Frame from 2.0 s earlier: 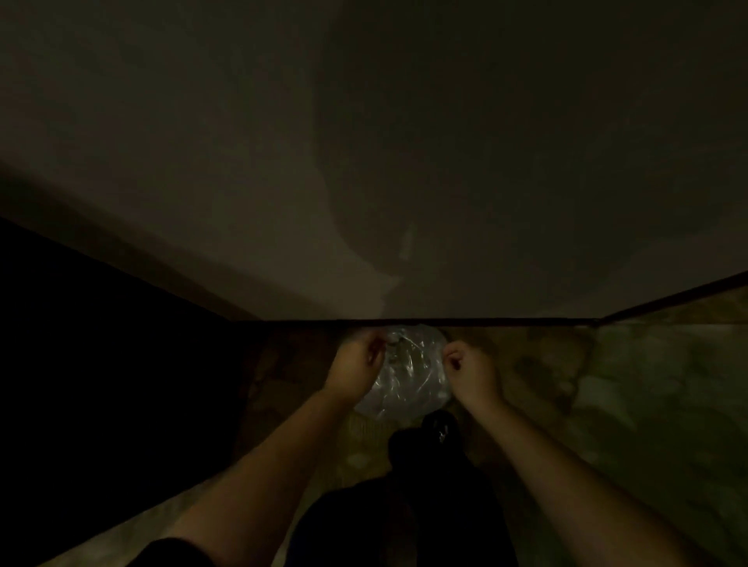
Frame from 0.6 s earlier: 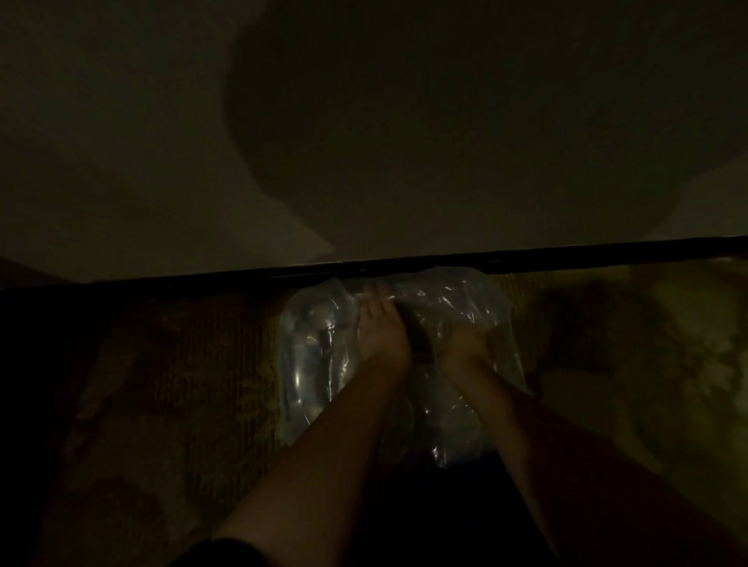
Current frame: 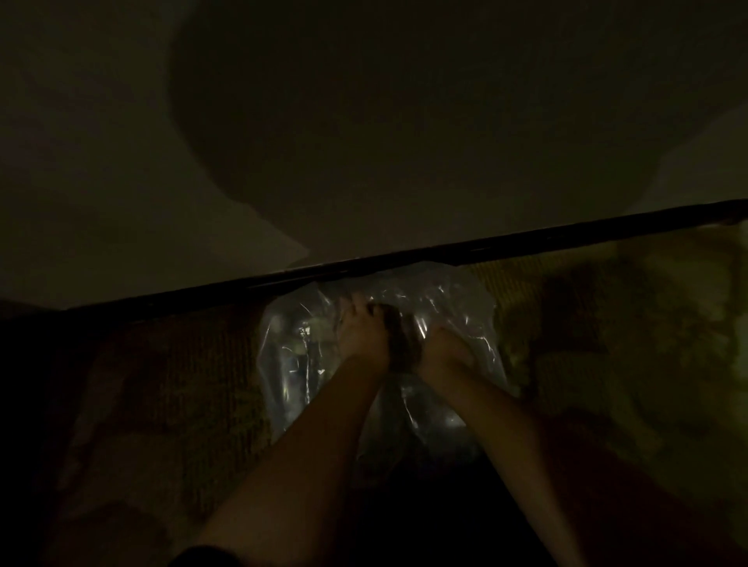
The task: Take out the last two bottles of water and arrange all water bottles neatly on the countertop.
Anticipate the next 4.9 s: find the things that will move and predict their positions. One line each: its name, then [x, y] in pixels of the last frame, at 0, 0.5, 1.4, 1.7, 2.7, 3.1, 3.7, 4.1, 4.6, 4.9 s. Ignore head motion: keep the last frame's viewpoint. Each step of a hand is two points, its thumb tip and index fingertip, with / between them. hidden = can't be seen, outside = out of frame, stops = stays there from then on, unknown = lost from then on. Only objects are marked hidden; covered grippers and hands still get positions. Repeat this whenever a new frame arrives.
clear plastic wrap packaging: [383, 365] [382, 371] [385, 387] [386, 399] [350, 354] [350, 354] [350, 354] [350, 354] [350, 354] hidden
clear water bottle with white cap: hidden hidden [432, 274] [513, 237] hidden hidden hidden hidden hidden hidden
clear water bottle with white cap: hidden hidden [393, 344] [383, 369] hidden hidden hidden hidden hidden hidden
left hand: [380, 339]/[372, 307] [381, 337]/[382, 307] [408, 367]/[394, 299] [412, 417]/[383, 314] unknown
right hand: [427, 350]/[434, 325] [412, 371]/[410, 323] [405, 307]/[427, 243] [464, 326]/[497, 224] unknown

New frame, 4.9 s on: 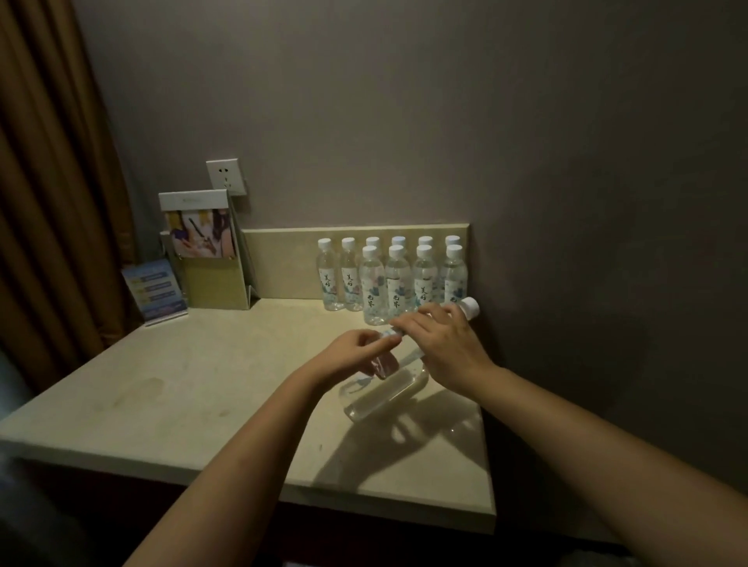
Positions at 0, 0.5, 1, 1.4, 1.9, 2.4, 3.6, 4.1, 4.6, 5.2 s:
clear water bottle with white cap: [415, 336] [376, 293] [346, 310] [328, 312] [348, 286] stops
clear water bottle with white cap: [386, 390] [386, 390] [386, 390] [386, 390] [386, 390] [386, 390] [345, 335] [299, 310] [309, 311] [329, 287]
left hand: [402, 333]/[398, 355] [366, 310]/[361, 312] [359, 346]/[340, 324] [340, 341]/[324, 320] [355, 316]/[347, 295] [355, 313]/[339, 298] [365, 335]/[350, 310] [316, 315]/[292, 292] [306, 349]/[301, 332] [326, 322]/[324, 308]
right hand: [432, 350]/[395, 322] [398, 285]/[403, 278] [344, 317]/[354, 281] [336, 315]/[343, 289] [391, 321]/[393, 307] [394, 324]/[394, 316] [391, 316]/[391, 309] [340, 321]/[339, 314] [340, 328]/[340, 321] [378, 329]/[379, 321]

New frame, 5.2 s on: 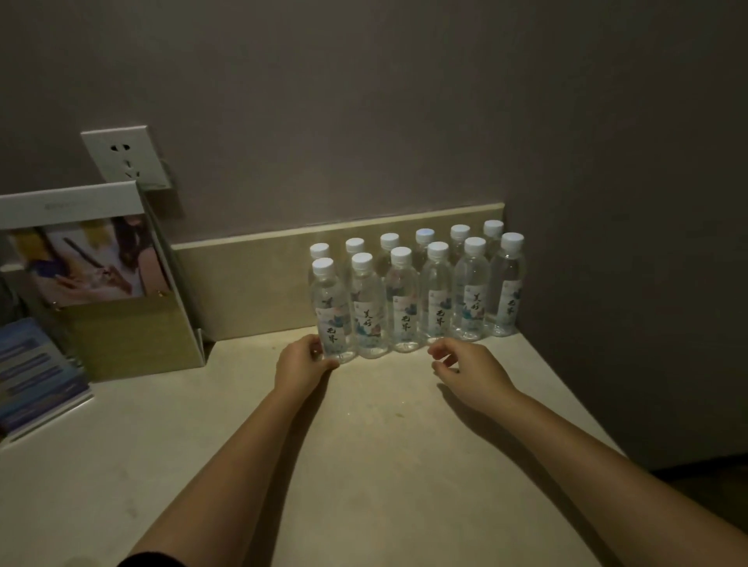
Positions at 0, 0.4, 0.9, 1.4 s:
left hand: [339, 362]/[328, 342] [340, 362]/[319, 334] [375, 370]/[354, 348] [394, 376]/[383, 372]
right hand: [432, 362]/[427, 351] [429, 357]/[424, 345] [507, 341]/[526, 319] [497, 324]/[516, 310]

